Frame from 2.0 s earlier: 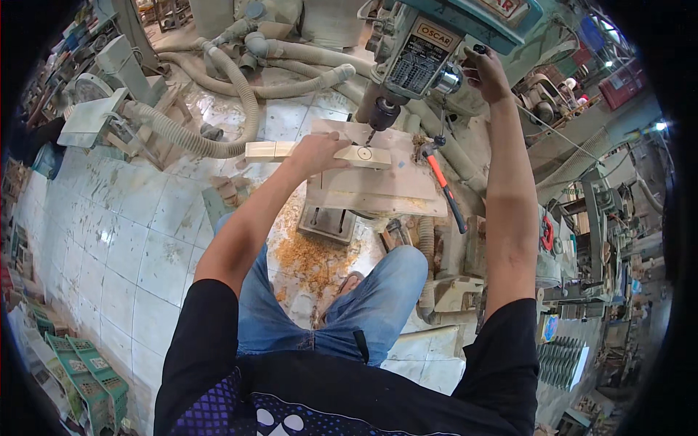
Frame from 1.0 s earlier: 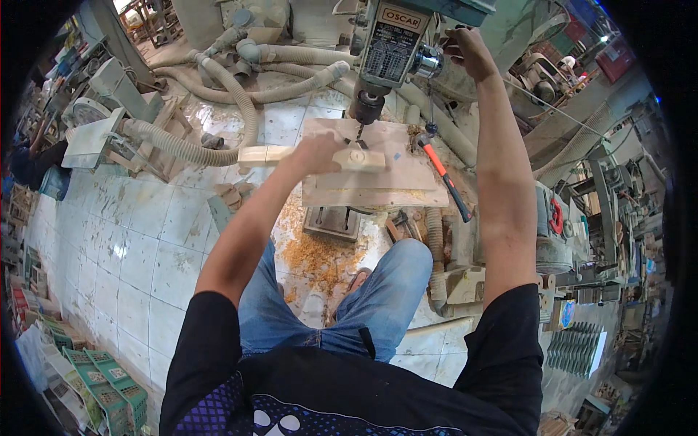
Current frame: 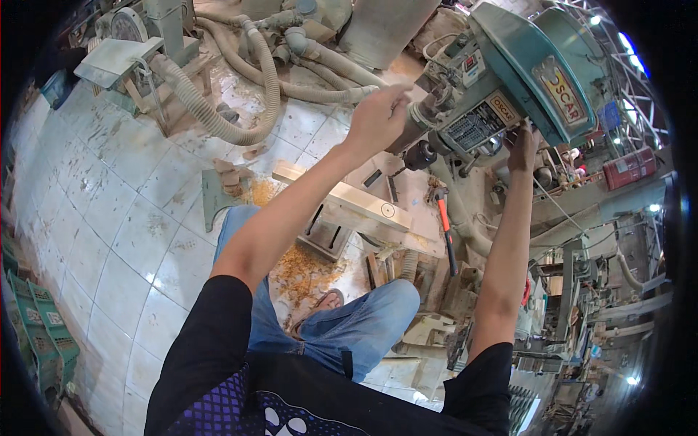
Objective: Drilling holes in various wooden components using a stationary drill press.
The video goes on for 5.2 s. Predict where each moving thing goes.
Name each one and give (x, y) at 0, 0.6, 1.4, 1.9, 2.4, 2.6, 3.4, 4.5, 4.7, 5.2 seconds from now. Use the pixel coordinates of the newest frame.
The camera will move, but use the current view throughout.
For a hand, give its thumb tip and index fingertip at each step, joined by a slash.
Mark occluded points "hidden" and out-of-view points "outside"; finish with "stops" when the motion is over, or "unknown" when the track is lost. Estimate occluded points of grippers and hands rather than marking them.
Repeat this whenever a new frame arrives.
pale wooden block with circle mark: (341, 195) (341, 195) (345, 193) (344, 191) (343, 191) (343, 193) (343, 178) (344, 167) stops
drill press feed handle with black knobs: (496, 145) (494, 143) (494, 143) (494, 143) (494, 143) (494, 143) (473, 131) (474, 132) (476, 135) (483, 139)
left hand: (404, 105)/(410, 89) (464, 70)/(469, 38) (360, 215)/(365, 186) (356, 207)/(363, 185) (361, 211)/(366, 187) (361, 213)/(365, 190) (360, 197)/(367, 176) (364, 181)/(373, 161) stops
right hand: (519, 117)/(518, 118) (497, 205)/(507, 203) (420, 116)/(397, 133) (445, 262)/(418, 253) (541, 225)/(520, 212) (573, 162)/(566, 149) (499, 103)/(495, 101) (500, 108)/(493, 108) (502, 109)/(493, 110) (510, 108)/(504, 107)

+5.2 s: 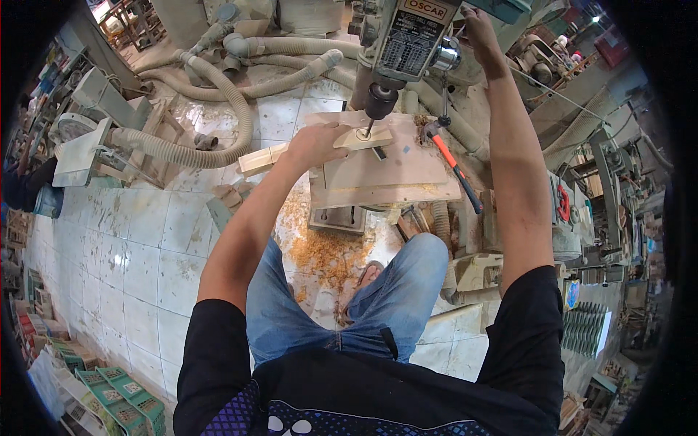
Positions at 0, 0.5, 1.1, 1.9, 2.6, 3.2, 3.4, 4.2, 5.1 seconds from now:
right hand: (463, 10)/(458, 12) (469, 12)/(463, 15) (472, 12)/(465, 14) (482, 4)/(472, 6) (485, 2)/(475, 2) outside outside outside (534, 4)/outside

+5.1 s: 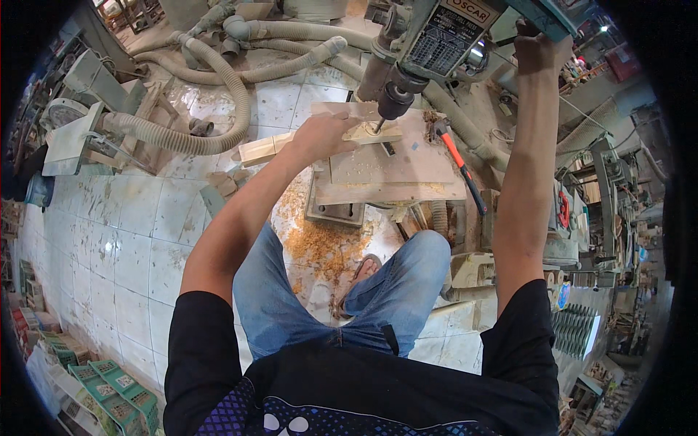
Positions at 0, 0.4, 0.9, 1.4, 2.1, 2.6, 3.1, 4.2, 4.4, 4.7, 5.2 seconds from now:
pale wooden block with circle mark: (321, 141) (321, 141) (320, 141) (320, 141) (320, 141) (321, 142) (321, 141) (320, 140) (321, 140) (320, 139) (315, 158)
drill press feed handle with black knobs: (482, 54) (482, 56) (485, 58) (482, 55) (481, 57) (481, 58) (481, 57) (478, 53) (474, 55) (469, 54) (466, 56)
left hand: (354, 145)/(358, 121) (355, 145)/(358, 120) (354, 145)/(357, 121) (354, 145)/(356, 121) (355, 147)/(358, 121) (354, 145)/(357, 122) (355, 145)/(357, 120) (355, 147)/(356, 122) (354, 147)/(356, 122) (353, 146)/(356, 120) (347, 169)/(349, 139)
right hand: (561, 17)/(548, 6) (572, 36)/(562, 29) (584, 57)/(572, 71) (584, 63)/(570, 75) (576, 117)/(549, 136) (554, 113)/(542, 139) (579, 64)/(567, 84) (556, 50)/(550, 52) (530, 11)/(531, 13) (490, 9)/(488, 11) (479, 3)/(478, 8)

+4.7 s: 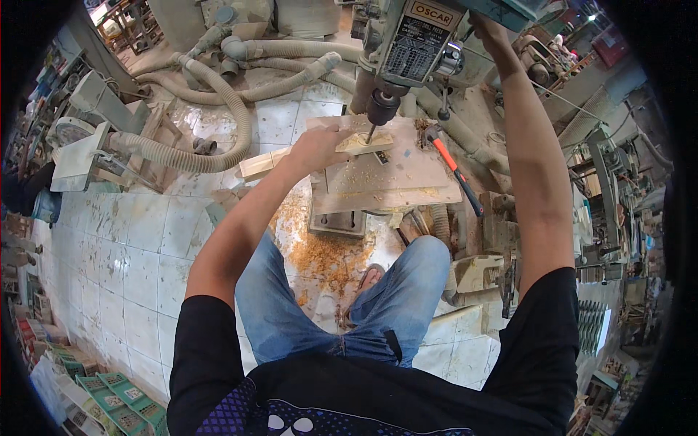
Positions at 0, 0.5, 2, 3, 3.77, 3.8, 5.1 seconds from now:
pale wooden block with circle mark: (316, 153) (312, 171) (333, 277) (346, 290) (340, 293) (339, 293) (324, 301)
left hand: (347, 158)/(350, 132) (343, 180)/(343, 151) (327, 245)/(352, 256) (334, 263)/(362, 276) (333, 270)/(353, 270) (336, 271)/(353, 265) (310, 269)/(344, 273)
right hand: (470, 12)/(469, 14) (460, 7)/(459, 12) (510, 127)/(505, 110) (369, 275)/(375, 263) (365, 273)/(378, 264) (366, 271)/(377, 262) (386, 262)/(396, 244)

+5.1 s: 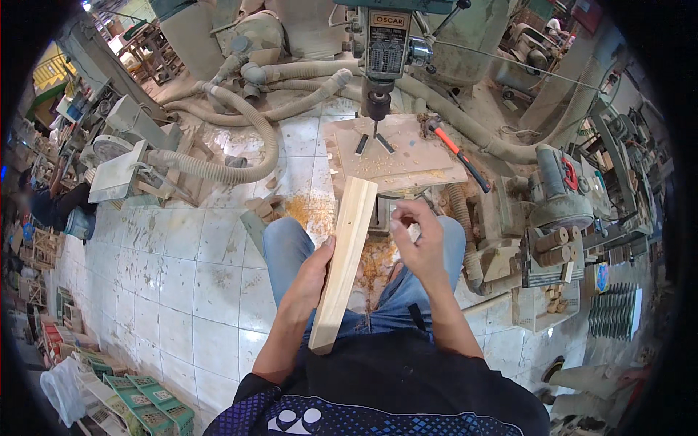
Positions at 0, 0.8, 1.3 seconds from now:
pale wooden block with circle mark: (344, 265) (401, 246) (472, 270)
left hand: (329, 234)/(360, 241) (424, 239)/(398, 207) (377, 248)/(369, 226)
right hand: (394, 223)/(399, 205) (384, 288)/(392, 253) (457, 296)/(478, 272)

